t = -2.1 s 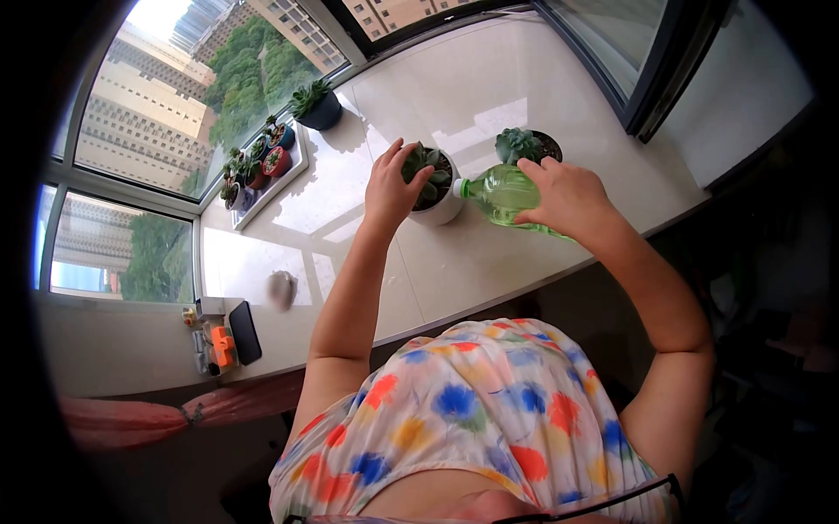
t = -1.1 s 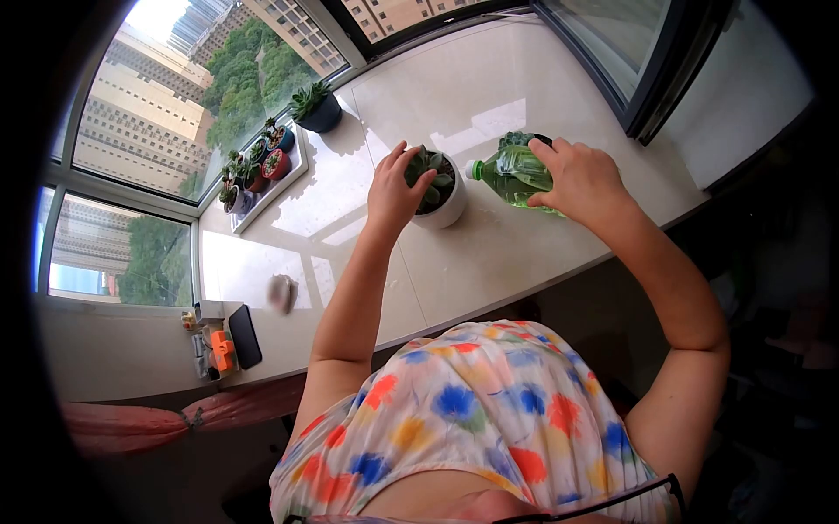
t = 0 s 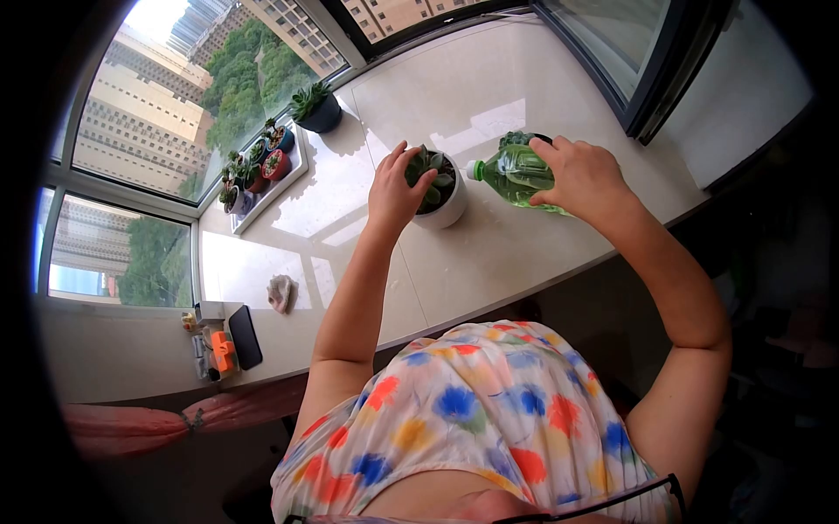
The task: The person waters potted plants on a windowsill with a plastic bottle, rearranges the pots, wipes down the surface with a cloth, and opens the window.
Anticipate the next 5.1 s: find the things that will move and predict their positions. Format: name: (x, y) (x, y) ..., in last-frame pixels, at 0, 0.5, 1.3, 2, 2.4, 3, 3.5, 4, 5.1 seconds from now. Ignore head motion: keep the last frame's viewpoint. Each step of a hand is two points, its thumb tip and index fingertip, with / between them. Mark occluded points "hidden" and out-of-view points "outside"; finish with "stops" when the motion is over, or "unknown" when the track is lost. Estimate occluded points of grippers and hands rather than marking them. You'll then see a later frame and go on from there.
green plastic bottle: (522, 177) (521, 195) (518, 200) (515, 199) (537, 198) (570, 202) (561, 203) stops
green succulent in white pot: (437, 190) (437, 190) (437, 190) (437, 190) (437, 190) (437, 190) (437, 190) (437, 190) (402, 180)
right hand: (538, 203)/(538, 145) (539, 220)/(538, 161) (536, 225)/(535, 166) (531, 224)/(528, 166) (540, 221)/(553, 170) (562, 221)/(586, 183) (549, 219)/(584, 186) (546, 249)/(573, 236) (394, 203)/(416, 178)

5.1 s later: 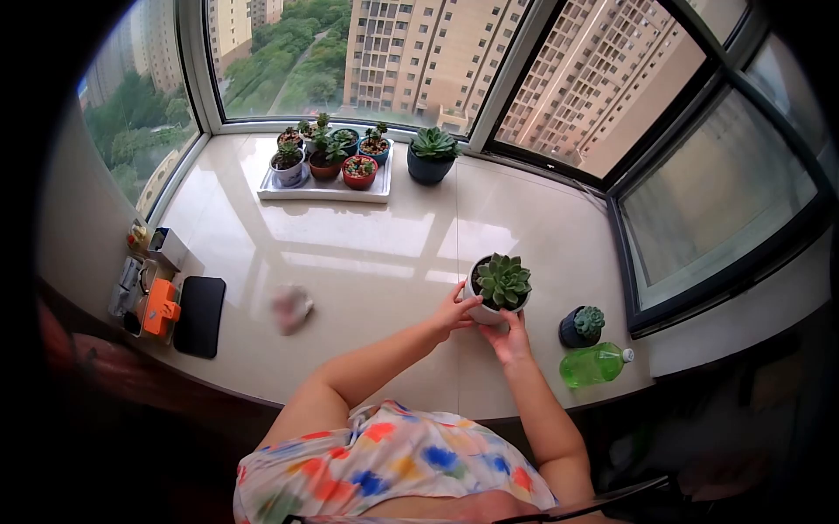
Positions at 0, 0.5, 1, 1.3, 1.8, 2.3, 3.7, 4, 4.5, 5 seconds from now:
green succulent in white pot: (498, 290) (439, 205) (431, 190) stops
pale blue-green succulent in dark pot: (582, 327) (582, 327) (582, 327) (582, 327) (582, 327) (583, 325) (442, 255) (442, 234) stops
left hand: (480, 298)/(462, 282) (424, 211)/(409, 208) (416, 194)/(399, 195) (415, 228)/(405, 220) (519, 332)/(512, 309) (577, 347)/(574, 305) (424, 273)/(430, 236) (423, 248)/(416, 219) (425, 243)/(417, 212) (431, 241)/(421, 212)
right hand: (502, 310)/(513, 296) (446, 220)/(452, 216) (436, 201)/(445, 201) (456, 238)/(461, 234) (567, 376)/(570, 369) (595, 386)/(599, 385) (429, 276)/(471, 249) (423, 252)/(470, 236) stops

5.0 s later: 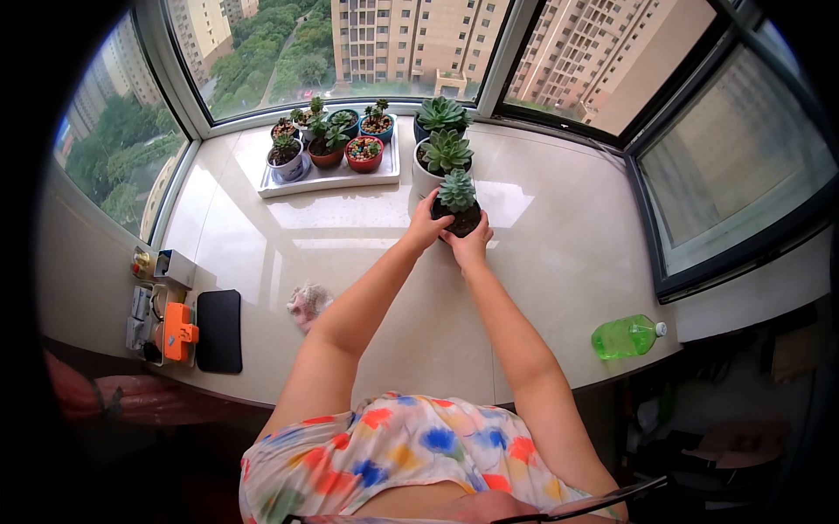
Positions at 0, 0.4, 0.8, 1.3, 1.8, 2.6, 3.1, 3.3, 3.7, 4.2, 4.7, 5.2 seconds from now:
small pink and white cloth: (309, 305) (309, 305) (309, 305) (309, 305) (309, 305) (424, 349) (493, 357) (494, 350) (329, 339) (471, 319) (306, 306) (300, 384)
left hand: (451, 221)/(437, 190) (456, 224)/(436, 188) (460, 224)/(438, 187) (445, 234)/(423, 199) (433, 300)/(429, 282) (436, 364)/(433, 346) (381, 376)/(377, 361) (316, 380)/(310, 367) (271, 373)/(265, 360) (271, 373)/(268, 364) (269, 375)/(265, 364) (268, 374)/(259, 360)
right hand: (439, 232)/(485, 210) (439, 231)/(483, 212) (447, 234)/(480, 212) (447, 241)/(484, 213) (504, 329)/(508, 310) (507, 388)/(503, 374) (489, 370)/(490, 354) (478, 358)/(486, 336) (324, 361)/(320, 338) (462, 320)/(465, 306) (307, 322)/(304, 303) (315, 396)/(303, 387)

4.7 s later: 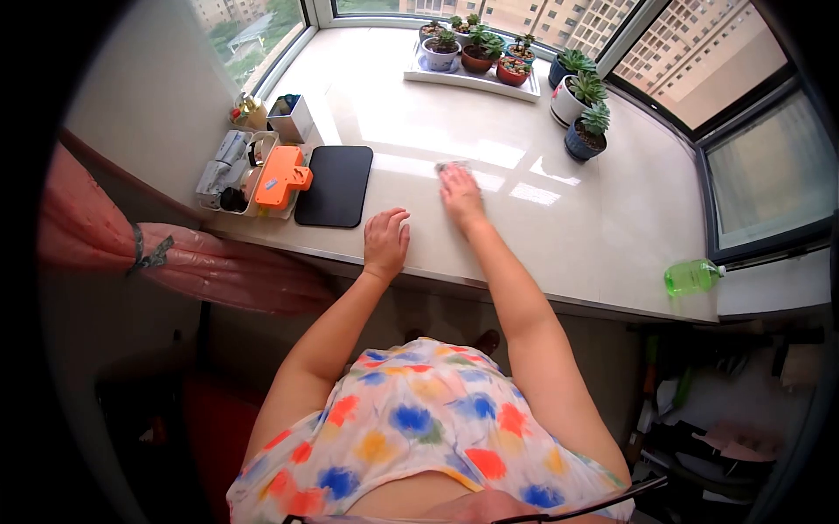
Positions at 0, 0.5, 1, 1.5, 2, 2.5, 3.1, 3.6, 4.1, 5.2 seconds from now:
small pink and white cloth: (451, 174) (442, 240) (408, 168) (493, 99) (395, 129) (447, 212) (534, 129) (413, 173) (564, 172) (479, 161)
left hand: (405, 227)/(406, 214) (403, 227)/(400, 209) (421, 223)/(414, 205) stops
right hand: (444, 191)/(444, 173) (450, 258)/(440, 246) (418, 183)/(406, 171) (480, 98)/(482, 95) (400, 138)/(391, 134) (461, 229)/(444, 222) (521, 135)/(520, 126) (430, 184)/(415, 176) (553, 180)/(552, 166) (481, 175)/(473, 164)

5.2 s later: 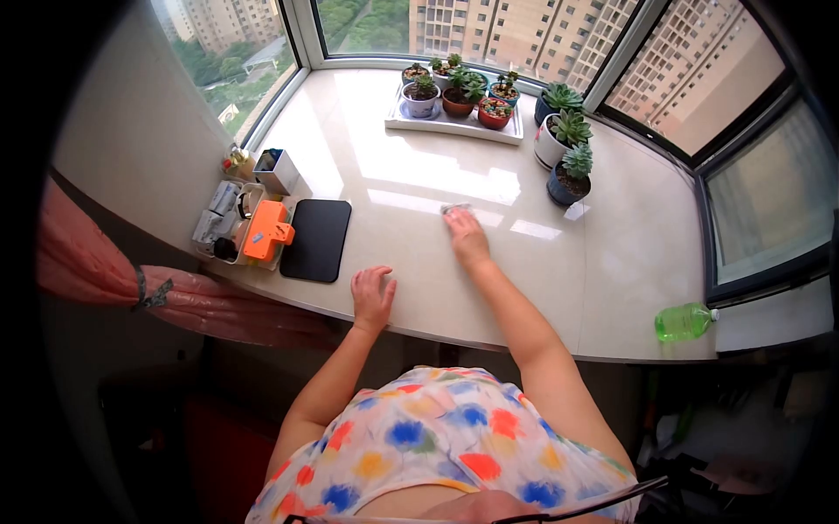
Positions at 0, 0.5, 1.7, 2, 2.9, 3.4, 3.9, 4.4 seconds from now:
small pink and white cloth: (455, 214) (530, 217) (487, 256) (360, 257) (403, 312) (598, 324) (611, 340) (611, 340)
left hand: (394, 282)/(388, 271) (393, 283)/(389, 271) (368, 318)/(369, 308) (338, 338)/(339, 329) (392, 324)/(394, 312) (544, 338)/(544, 328) (599, 339)/(599, 331) (616, 333)/(617, 305)
right hand: (457, 227)/(450, 216) (521, 220)/(518, 212) (483, 265)/(484, 248) (365, 267)/(356, 253) (414, 330)/(399, 319) (589, 338)/(589, 319) (677, 327)/(705, 326) (657, 316)/(680, 300)

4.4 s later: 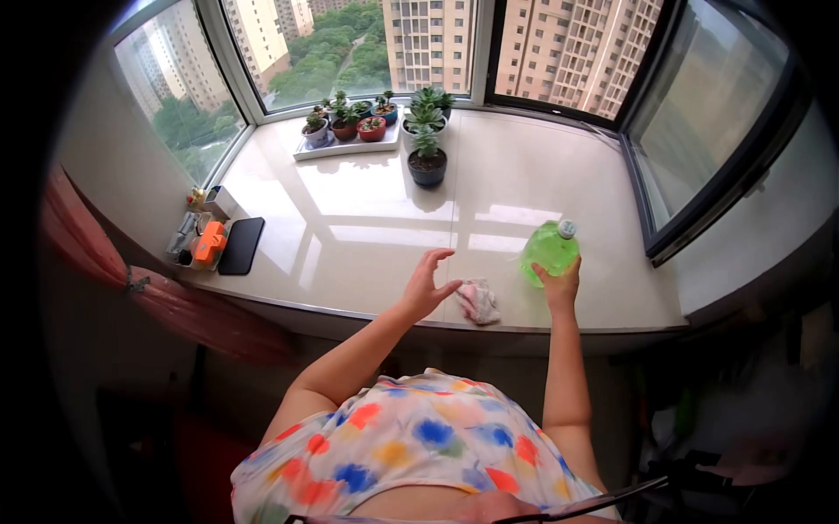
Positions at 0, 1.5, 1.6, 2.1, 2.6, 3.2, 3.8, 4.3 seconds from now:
green plastic bottle: (549, 253) (281, 218) stops
small pink and white cloth: (477, 301) (467, 287) (470, 287) (404, 254) (383, 239) (534, 227) (462, 183) (461, 123)
left hand: (459, 283)/(450, 252) (314, 257)/(290, 242) (337, 267)/(316, 247) (364, 282)/(358, 264) (366, 283)/(362, 268) (374, 268)/(375, 261) (443, 213)/(438, 205) (451, 213)/(439, 199)
right hand: (532, 265)/(564, 243) (462, 299)/(455, 287) (466, 300)/(459, 288) (399, 266)/(392, 256) (372, 252)/(367, 237) (519, 235)/(525, 222) (464, 198)/(459, 188) (457, 133)/(455, 125)

